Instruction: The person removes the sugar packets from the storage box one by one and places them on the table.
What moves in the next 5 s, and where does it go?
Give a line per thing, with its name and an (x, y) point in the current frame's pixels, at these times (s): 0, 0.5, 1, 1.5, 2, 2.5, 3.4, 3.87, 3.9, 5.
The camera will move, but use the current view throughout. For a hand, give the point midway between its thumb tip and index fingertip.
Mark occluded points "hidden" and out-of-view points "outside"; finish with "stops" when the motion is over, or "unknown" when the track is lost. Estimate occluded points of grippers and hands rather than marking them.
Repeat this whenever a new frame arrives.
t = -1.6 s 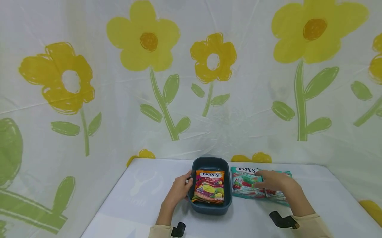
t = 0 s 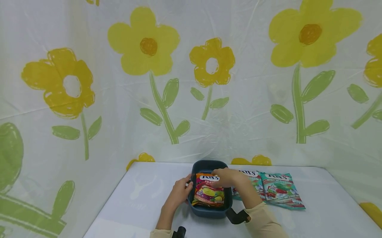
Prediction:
orange and red Fox's Fruits candy packet: (209, 190) (209, 190) (209, 190) (209, 190) (208, 191) (208, 191) (206, 186) (203, 186) stops
right hand: (211, 183) (208, 188) (208, 190) (208, 188) (208, 189) (209, 185) (206, 176) (201, 171) stops

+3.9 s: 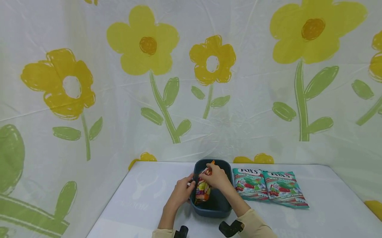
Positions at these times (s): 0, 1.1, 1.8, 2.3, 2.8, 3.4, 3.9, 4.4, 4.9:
orange and red Fox's Fruits candy packet: (205, 185) (205, 183) (207, 182) (211, 183) (216, 183) (224, 184) (230, 186) (237, 188) (244, 188)
right hand: (202, 171) (202, 173) (208, 173) (214, 173) (219, 173) (228, 174) (236, 177) (245, 178) (252, 179)

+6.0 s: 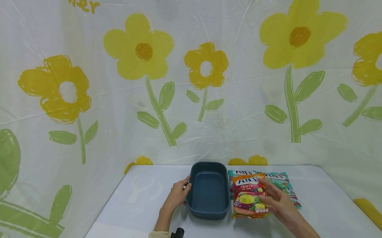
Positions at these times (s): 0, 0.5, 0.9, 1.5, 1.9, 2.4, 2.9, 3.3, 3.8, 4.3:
orange and red Fox's Fruits candy packet: (249, 196) (250, 206) (249, 213) (249, 217) (248, 217) (249, 219) (250, 220) stops
right hand: (258, 184) (258, 194) (257, 201) (256, 206) (256, 207) (254, 212) (255, 217) stops

